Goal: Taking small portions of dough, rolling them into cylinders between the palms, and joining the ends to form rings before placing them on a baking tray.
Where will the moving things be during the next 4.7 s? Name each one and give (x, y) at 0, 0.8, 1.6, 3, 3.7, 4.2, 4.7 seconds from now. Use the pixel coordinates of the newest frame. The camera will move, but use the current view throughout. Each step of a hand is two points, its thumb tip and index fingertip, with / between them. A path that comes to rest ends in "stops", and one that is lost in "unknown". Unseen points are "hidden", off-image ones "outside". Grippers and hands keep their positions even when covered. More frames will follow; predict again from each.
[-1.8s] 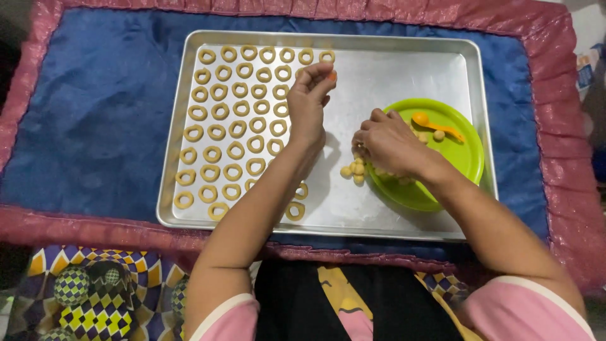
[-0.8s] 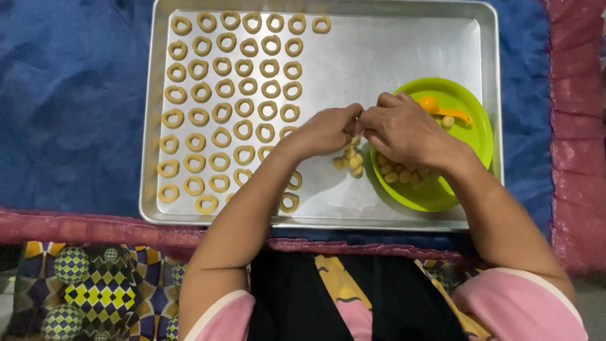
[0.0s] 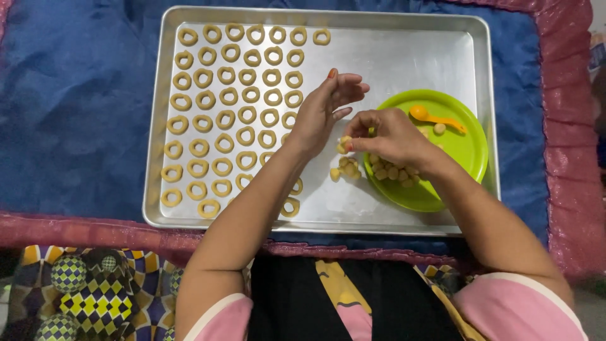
small piece of yellow dough: (347, 142) (320, 127) (324, 124) (321, 125) (323, 119) (317, 128) (317, 128)
left hand: (329, 73)/(360, 82) (276, 73)/(337, 52) (276, 74)/(345, 55) (278, 72)/(353, 55) stops
right hand: (352, 147)/(347, 143) (312, 187)/(321, 117) (315, 186)/(317, 123) (323, 193)/(316, 126) (322, 182)/(317, 119) (318, 200)/(308, 138) (318, 195)/(309, 133)

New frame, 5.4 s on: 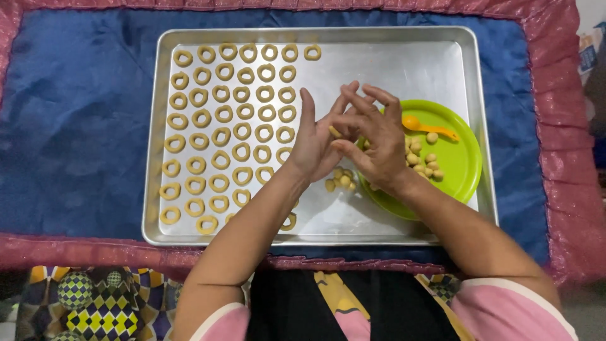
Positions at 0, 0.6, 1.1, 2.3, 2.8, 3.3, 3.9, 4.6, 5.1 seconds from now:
small piece of yellow dough: (335, 132) (333, 109) (347, 114) (317, 75) (310, 68) stops
small piece of yellow dough: hidden (332, 159) (332, 159) (332, 159) (332, 159) (332, 159) (325, 139) (319, 135) (317, 136)
left hand: (294, 97)/(358, 84) (328, 90)/(336, 94) (335, 103)/(330, 98) (311, 69)/(308, 58) (303, 63)/(299, 58) (303, 47)/(301, 29) (279, 88)/(333, 71) (275, 87)/(340, 66) (279, 90)/(345, 73)
right hand: (328, 146)/(330, 116) (339, 127)/(347, 113) (362, 110)/(361, 101) (325, 66)/(326, 63) (319, 63)/(315, 66) (338, 141)/(325, 138) (318, 182)/(323, 136) (314, 205)/(312, 141) (312, 204)/(308, 144)

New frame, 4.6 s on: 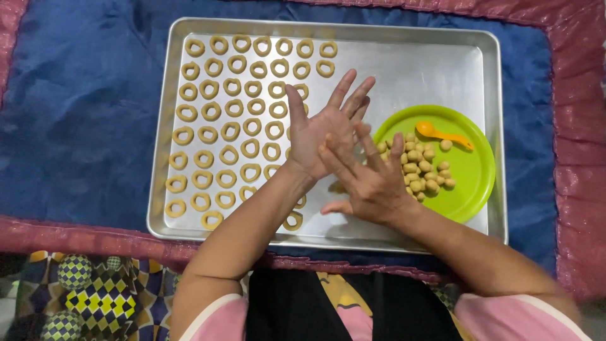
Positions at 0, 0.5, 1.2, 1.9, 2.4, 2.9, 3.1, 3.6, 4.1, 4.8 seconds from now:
small piece of yellow dough: (328, 139) (325, 140) (335, 133) (324, 139) (334, 138) (334, 141) (336, 135) (339, 140) (342, 145) (350, 127)
left hand: (284, 88)/(352, 68) (288, 91)/(357, 76) (288, 90)/(364, 75) (287, 91)/(361, 77) (291, 93)/(366, 80) (293, 95)/(371, 84) (294, 87)/(371, 77) (289, 87)/(364, 74) (290, 90)/(370, 79) (327, 91)/(384, 94)
right hand: (318, 211)/(320, 146) (317, 210)/(316, 148) (323, 184)/(335, 116) (319, 203)/(317, 143) (327, 190)/(333, 122) (325, 195)/(332, 123) (329, 185)/(336, 114) (325, 203)/(318, 137) (341, 191)/(344, 109) (344, 144)/(346, 134)

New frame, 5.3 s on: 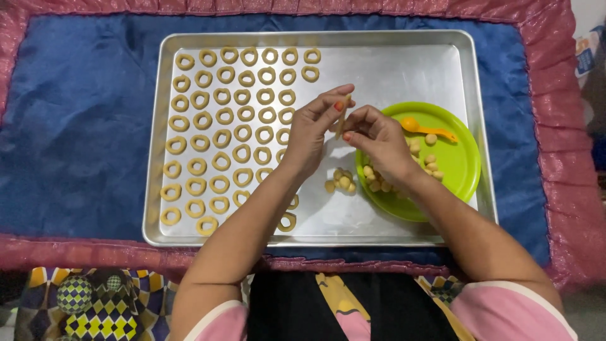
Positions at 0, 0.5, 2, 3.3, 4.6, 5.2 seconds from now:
small piece of yellow dough: (342, 117) (351, 121) (300, 91) hidden (303, 93) (303, 93)
small piece of yellow dough: hidden hidden (325, 182) (331, 185) (341, 150) (321, 138)
left hand: (343, 103)/(351, 104) (342, 110)/(337, 101) (289, 92)/(291, 79) (312, 90)/(325, 86) (297, 93)/(344, 87) (266, 99)/(332, 73)
right hand: (343, 137)/(346, 126) (367, 113)/(366, 107) (308, 85)/(308, 87) (328, 190)/(334, 177) (343, 140)/(340, 135) (313, 197)/(316, 134)

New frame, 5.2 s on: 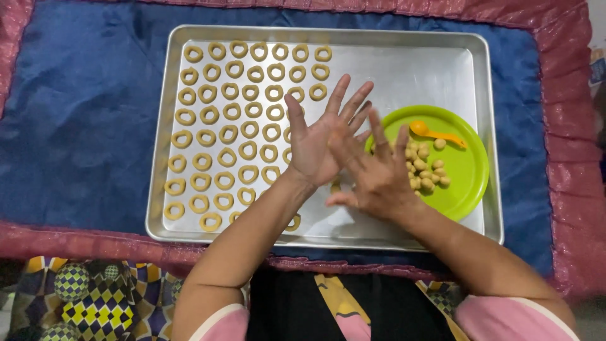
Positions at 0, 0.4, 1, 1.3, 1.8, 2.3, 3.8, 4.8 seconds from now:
small piece of yellow dough: (333, 139) (334, 140) (336, 140) (328, 145) (335, 142) (327, 141) (334, 148) (320, 151)
left hand: (280, 98)/(349, 72) (281, 101)/(346, 80) (287, 101)/(357, 81) (284, 99)/(358, 78) (283, 101)/(354, 83) (286, 100)/(358, 85) stops
right hand: (324, 200)/(330, 135) (321, 206)/(325, 139) (323, 197)/(336, 125) (328, 209)/(326, 141) (327, 194)/(333, 126) (324, 199)/(326, 132) (327, 201)/(333, 128) (322, 222)/(314, 158)

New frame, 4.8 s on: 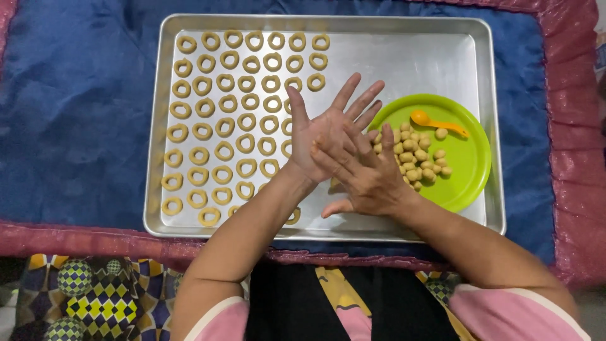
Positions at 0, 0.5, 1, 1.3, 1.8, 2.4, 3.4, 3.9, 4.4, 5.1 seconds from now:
small piece of yellow dough: (316, 144) (332, 126) (349, 108) (354, 106) (362, 125) (328, 98) (315, 103) stops
small piece of yellow dough: hidden hidden hidden (326, 163) (326, 163) (326, 163) (326, 163) (341, 173) (335, 143) (341, 133)
left hand: (283, 89)/(357, 73) (330, 97)/(381, 95) (347, 91)/(358, 98) (337, 89)/(340, 83) (357, 114)/(361, 109) (321, 97)/(321, 75) (287, 71)/(287, 56) (322, 87)/(325, 75) (301, 87)/(363, 75) (280, 91)/(343, 69)
right hand: (320, 215)/(311, 151) (345, 138)/(347, 127) (347, 130)/(355, 115) (374, 116)/(375, 100) (373, 112)/(377, 101) (337, 92)/(336, 89) (330, 146)/(322, 142) (347, 178)/(340, 167) (333, 160)/(334, 144) (322, 178)/(341, 107)

